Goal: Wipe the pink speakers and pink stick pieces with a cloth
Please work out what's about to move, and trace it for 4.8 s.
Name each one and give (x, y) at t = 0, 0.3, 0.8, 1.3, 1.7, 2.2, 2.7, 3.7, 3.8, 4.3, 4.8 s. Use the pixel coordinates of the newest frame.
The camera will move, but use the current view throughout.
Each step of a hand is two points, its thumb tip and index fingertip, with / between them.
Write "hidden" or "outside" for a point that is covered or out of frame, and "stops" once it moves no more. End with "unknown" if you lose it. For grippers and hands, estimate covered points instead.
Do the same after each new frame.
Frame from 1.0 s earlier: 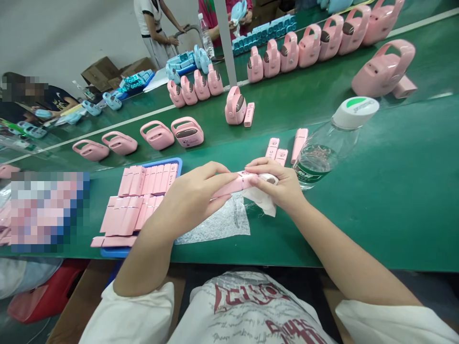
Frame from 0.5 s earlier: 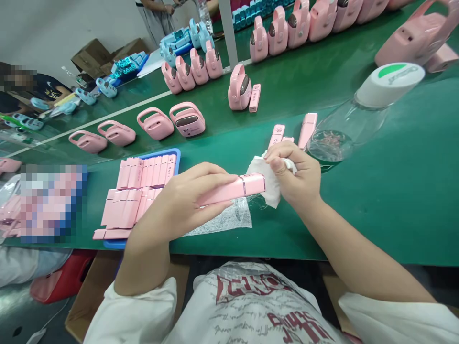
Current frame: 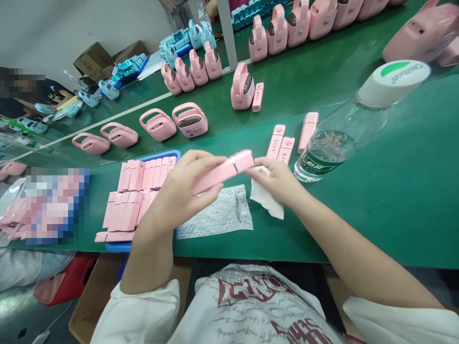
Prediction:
white cloth: (265, 196) (262, 221) (248, 212) (245, 205) (246, 205) (247, 205) (246, 207) (248, 199) (249, 197) (248, 200) (249, 193)
pink stick piece: (225, 171) (280, 131) (290, 125) stops
pink speaker with handle: (190, 120) (190, 120) (190, 120) (196, 164) (202, 207) stops
pink speaker with handle: (158, 125) (158, 125) (158, 125) (158, 125) (158, 125) (165, 125) (189, 158) (187, 166) stops
pink speaker with handle: (120, 135) (120, 135) (120, 135) (120, 135) (120, 135) (120, 135) (120, 135) (129, 133) (130, 133) (173, 133) (184, 140)
left hand: (221, 182)/(228, 160) (268, 148)/(278, 130) (231, 115)/(230, 100) unknown
right hand: (247, 171)/(245, 172) (240, 210)/(222, 208) (239, 195)/(221, 187) (242, 192)/(225, 184) (244, 193)/(229, 188) (245, 192)/(231, 185) (242, 194)/(231, 189) (248, 188)/(239, 184) (248, 186)/(240, 183) (244, 186)/(236, 181) (242, 171)/(243, 168)

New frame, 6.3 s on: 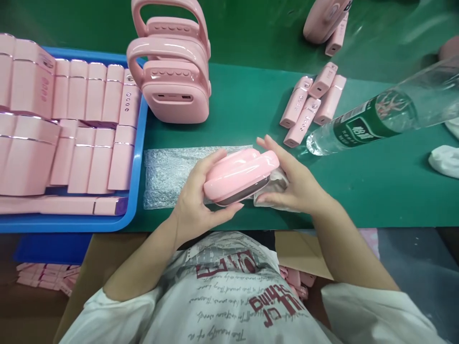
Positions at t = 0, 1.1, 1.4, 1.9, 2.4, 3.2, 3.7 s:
white cloth: (271, 191) (284, 343) outside outside outside outside outside
pink speaker with handle: (240, 176) (285, 225) (307, 260) (314, 256) (313, 279) (350, 325) (350, 318)
left hand: (240, 208)/(224, 152) (251, 229)/(250, 166) (269, 264)/(269, 179) (277, 273)/(266, 186) (272, 245)/(279, 197) (345, 285)/(343, 277) (344, 283)/(342, 273)
right hand: (256, 205)/(260, 144) (289, 321)/(301, 327) outside outside outside outside outside

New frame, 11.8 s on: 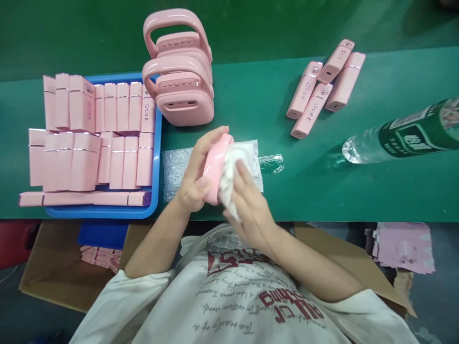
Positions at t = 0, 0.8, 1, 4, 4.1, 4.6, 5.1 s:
white cloth: (237, 172) (268, 130) (205, 160) (241, 172) (235, 158) (288, 168) (298, 174)
pink speaker with handle: (217, 169) (225, 173) (214, 183) (226, 196) (228, 195) (113, 142) outside
pink stick piece: (311, 110) (311, 110) (311, 110) (311, 110) (311, 110) (311, 110) (309, 120)
left hand: (208, 185)/(220, 130) (221, 214)/(220, 140) (230, 211)/(227, 158) (191, 144)/(219, 136) (185, 149)/(210, 139) (82, 152)/(62, 94) outside
right hand: (228, 201)/(217, 171) (289, 144)/(252, 131) (220, 216)/(200, 190) (259, 211)/(237, 162) (259, 202)/(239, 152) (284, 151)/(283, 147) (295, 142)/(291, 137)

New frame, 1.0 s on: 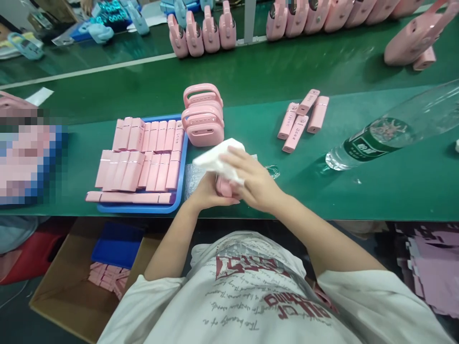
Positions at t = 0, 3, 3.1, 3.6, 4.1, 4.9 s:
white cloth: (221, 159) (240, 156) (237, 150) (282, 173) (293, 180) (235, 107)
pink speaker with handle: (225, 183) (234, 187) (235, 184) (180, 143) (157, 66) (176, 75)
pink stick piece: (295, 134) (295, 134) (295, 134) (295, 134) (295, 139) (218, 85)
left hand: (237, 202)/(235, 164) (214, 148)/(229, 146) (211, 150)/(224, 147) (175, 144)/(172, 124) (162, 71)/(156, 72) (141, 112)/(136, 112)
right hand: (230, 193)/(216, 180) (252, 179)/(238, 150) (251, 175)/(239, 147) (277, 160)/(277, 158) (286, 155)/(285, 152) (225, 96)/(224, 92)

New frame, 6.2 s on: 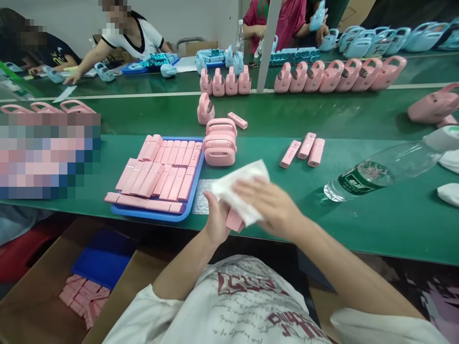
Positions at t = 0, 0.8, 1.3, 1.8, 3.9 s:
white cloth: (242, 188) (296, 176) (288, 181) (250, 224) (313, 199)
pink stick piece: (198, 161) (250, 199) (252, 198) (261, 194) (293, 177)
pink stick piece: (151, 179) (151, 179) (151, 179) (151, 179) (178, 189)
right hand: (243, 219)/(229, 203) (318, 178)/(297, 170) (307, 184)/(286, 180) (267, 252)/(246, 241) (309, 188)/(308, 183)

